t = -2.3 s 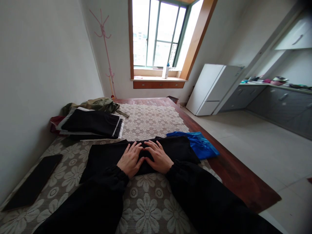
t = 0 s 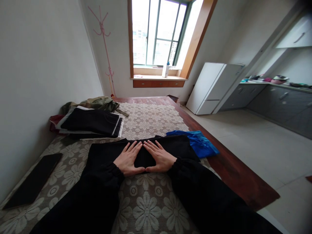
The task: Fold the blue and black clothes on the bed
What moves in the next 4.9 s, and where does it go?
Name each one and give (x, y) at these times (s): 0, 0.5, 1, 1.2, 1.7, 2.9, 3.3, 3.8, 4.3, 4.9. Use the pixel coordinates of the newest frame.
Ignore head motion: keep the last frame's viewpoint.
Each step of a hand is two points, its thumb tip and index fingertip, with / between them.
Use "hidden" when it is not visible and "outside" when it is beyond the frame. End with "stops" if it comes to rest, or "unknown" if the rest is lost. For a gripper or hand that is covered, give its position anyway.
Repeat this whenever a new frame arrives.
left hand: (145, 170)/(144, 145) (145, 173)/(145, 145) (146, 176)/(145, 145) stops

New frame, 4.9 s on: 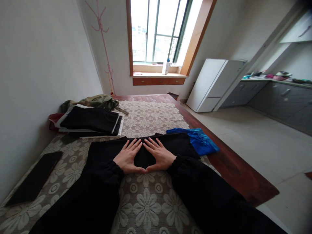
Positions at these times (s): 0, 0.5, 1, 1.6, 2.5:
left hand: (146, 174)/(145, 143) (147, 173)/(145, 143) (147, 172)/(144, 143) (142, 155)/(143, 142) (105, 155)/(103, 144)
right hand: (145, 171)/(142, 144) (145, 171)/(142, 144) (145, 170)/(142, 143) (145, 154)/(144, 141) (170, 144)/(171, 134)

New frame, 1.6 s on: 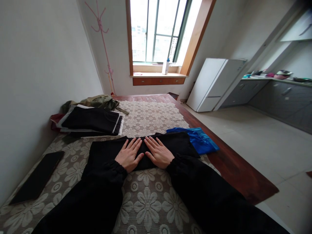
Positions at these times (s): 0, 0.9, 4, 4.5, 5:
left hand: (143, 154)/(143, 142) (106, 155)/(104, 144) unknown
right hand: (146, 154)/(144, 141) (170, 144)/(171, 134) (170, 135)/(167, 132) (169, 135)/(165, 133) (166, 137)/(163, 135)

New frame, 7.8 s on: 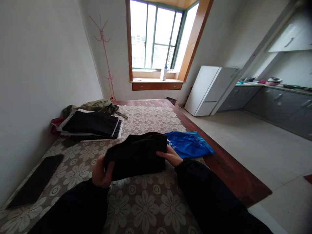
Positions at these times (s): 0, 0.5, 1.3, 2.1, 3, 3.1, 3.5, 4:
plain black garment: (137, 155) (152, 147) (185, 134) (184, 134) (184, 131) (184, 132) (189, 137) (188, 143)
left hand: (113, 159)/(112, 152) (122, 154)/(118, 140) (122, 159)/(126, 148) (123, 159)/(126, 151) (123, 159)/(126, 153) (123, 159)/(127, 153) (123, 159)/(127, 154) (124, 159)/(127, 155)
right hand: (156, 154)/(154, 145) (165, 136)/(165, 131) (187, 119)/(191, 117) (188, 118)/(191, 117) (191, 116)/(192, 113) (191, 117)/(192, 115) (198, 124)/(200, 124) (201, 136)/(203, 130)

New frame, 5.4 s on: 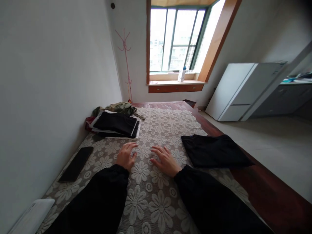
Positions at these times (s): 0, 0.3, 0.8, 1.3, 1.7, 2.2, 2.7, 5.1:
black shirt with white hem: (116, 124) (116, 124) (113, 120) (143, 138) (138, 151) (142, 136) (153, 149) (141, 158)
left hand: (136, 153)/(139, 146) (129, 137)/(131, 130) (125, 117)/(124, 121) (129, 137)/(134, 130) (123, 150)/(126, 147) (142, 140)/(142, 136) (139, 155)/(135, 138) (108, 148)/(105, 143)
right hand: (152, 161)/(150, 153) (154, 158)/(152, 154) (156, 154)/(154, 152) (163, 152)/(163, 140) (162, 154)/(162, 143) (165, 149)/(163, 139) (174, 140)/(173, 135) (185, 148)/(177, 144)

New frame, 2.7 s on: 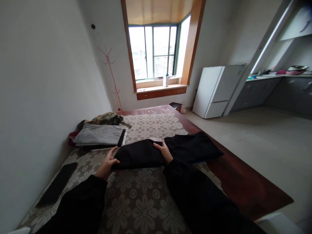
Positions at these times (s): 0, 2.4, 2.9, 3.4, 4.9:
black shirt with white hem: (139, 155) (126, 166) (125, 160) (126, 160) (124, 164)
left hand: (120, 162)/(117, 146) (89, 161)/(88, 156) (88, 159)/(84, 156) (86, 160)/(85, 155) unknown
right hand: (154, 143)/(155, 138) (164, 149)/(158, 146) (165, 148)/(159, 145) (164, 145)/(162, 138) (174, 147)/(170, 142)

